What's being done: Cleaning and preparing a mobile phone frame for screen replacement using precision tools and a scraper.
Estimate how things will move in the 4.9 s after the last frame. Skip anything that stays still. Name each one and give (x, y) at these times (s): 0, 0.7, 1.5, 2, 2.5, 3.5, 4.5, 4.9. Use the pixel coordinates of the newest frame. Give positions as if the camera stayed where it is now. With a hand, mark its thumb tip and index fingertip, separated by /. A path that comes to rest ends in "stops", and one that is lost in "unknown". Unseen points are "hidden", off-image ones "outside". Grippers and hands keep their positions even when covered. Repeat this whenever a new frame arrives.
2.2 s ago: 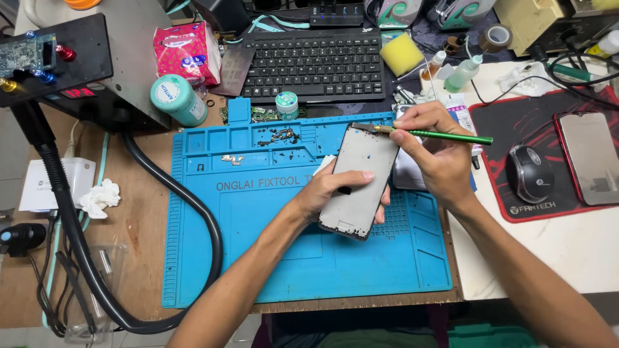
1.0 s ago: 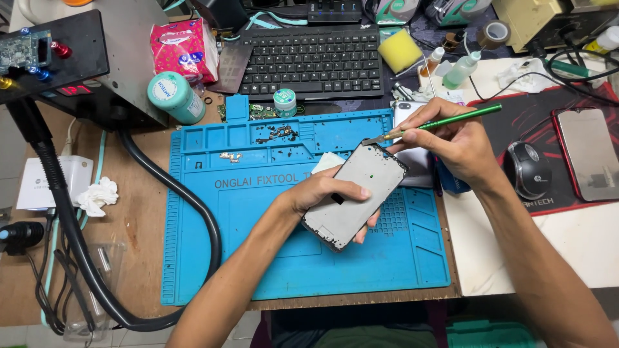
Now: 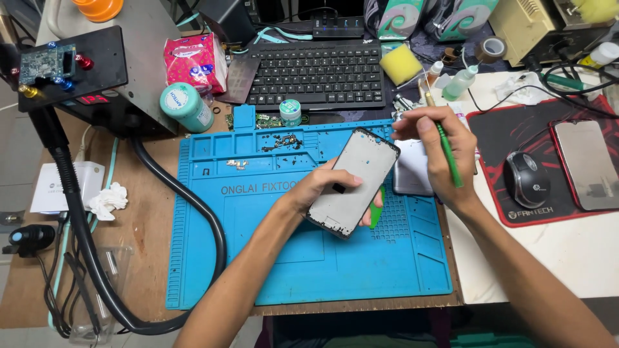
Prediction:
grey phone frame with black rim: (353, 183) (353, 120) (309, 143) (308, 144) (310, 144) (315, 153) (301, 138) (305, 144)
green-handled scraper knife: (442, 135) (438, 134) (408, 169) (411, 172) (411, 178) (399, 177) stops
left hand: (363, 186)/(383, 171) (379, 179)/(373, 128) (349, 142)/(344, 109) (349, 143)/(345, 113) (352, 139)/(370, 124) (353, 141)/(369, 139) (338, 142)/(345, 125) (347, 139)/(366, 122)
right hand: (422, 118)/(406, 117) (404, 125)/(428, 125) (389, 152)/(395, 145) (395, 150)/(400, 147) (394, 156)/(399, 153) (382, 154)/(387, 151) (378, 165)/(382, 162) (372, 158)/(379, 159)

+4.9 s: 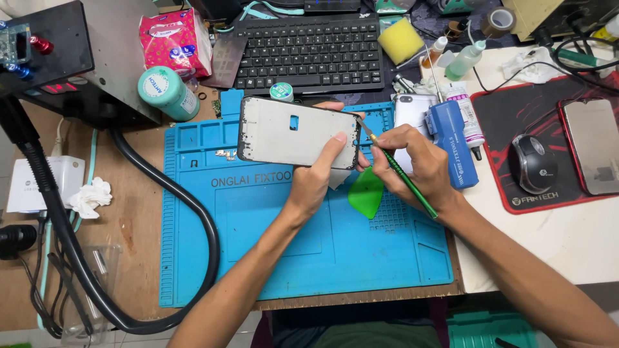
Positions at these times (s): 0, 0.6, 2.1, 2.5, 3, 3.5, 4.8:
left hand: (345, 127)/(366, 106) (345, 129)/(369, 131) (344, 145)/(359, 117) (336, 132)/(354, 109) (340, 131)/(366, 137) (340, 133)/(366, 137) (340, 134)/(355, 136)

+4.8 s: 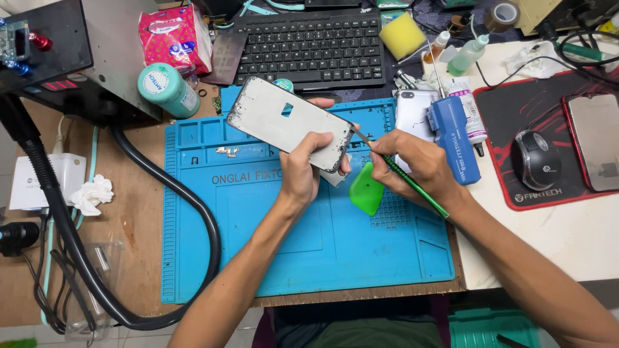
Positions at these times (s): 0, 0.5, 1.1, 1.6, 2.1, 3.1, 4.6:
grey phone frame with black rim: (290, 125) (292, 126) (295, 126) (295, 126) (296, 126) (304, 129) (309, 132)
left hand: (340, 132)/(355, 133) (340, 136)/(354, 135) (341, 137)/(354, 133) (336, 135)/(347, 113) (339, 136)/(357, 121) (340, 148)/(353, 111) (347, 151)/(358, 116)

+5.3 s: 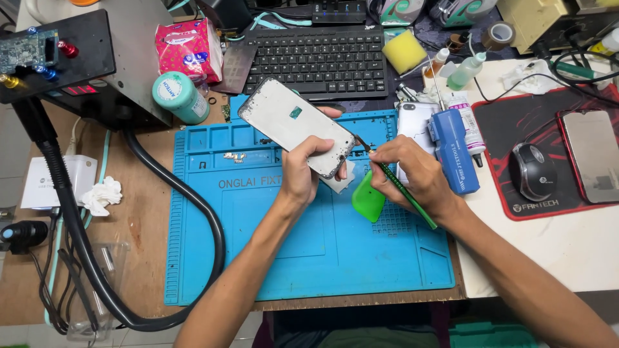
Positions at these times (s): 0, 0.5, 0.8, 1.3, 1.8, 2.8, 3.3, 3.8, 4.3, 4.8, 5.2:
grey phone frame with black rim: (297, 128) (297, 127) (296, 127) (297, 128) (298, 128) (300, 130) (312, 134) (325, 139) (317, 136) (324, 138) (324, 138)
left hand: (333, 131)/(349, 149) (335, 134)/(350, 154) (338, 134)/(353, 156) (340, 137)/(355, 161) (339, 144)/(357, 144) (341, 144)/(359, 136) (347, 154)/(360, 131) (356, 163)/(369, 135) (350, 158)/(364, 133) (360, 158)/(368, 166) (358, 159)/(366, 165)

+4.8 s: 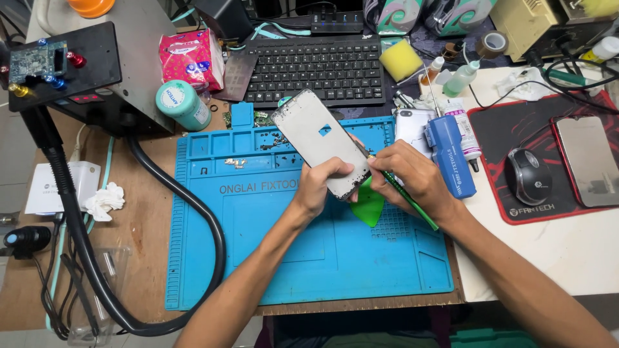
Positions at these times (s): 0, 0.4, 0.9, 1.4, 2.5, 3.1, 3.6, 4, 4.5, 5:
grey phone frame with black rim: (323, 144) (323, 144) (323, 144) (326, 144) (338, 152) (330, 148) (319, 143) stops
left hand: (358, 163)/(366, 171) (356, 165)/(364, 170) (359, 159)/(366, 173) (359, 163)/(365, 174) (372, 179)/(373, 179) (364, 161)/(362, 158) (357, 153)/(363, 134) (363, 157)/(367, 137) (362, 159)/(366, 139) (352, 159)/(356, 141)

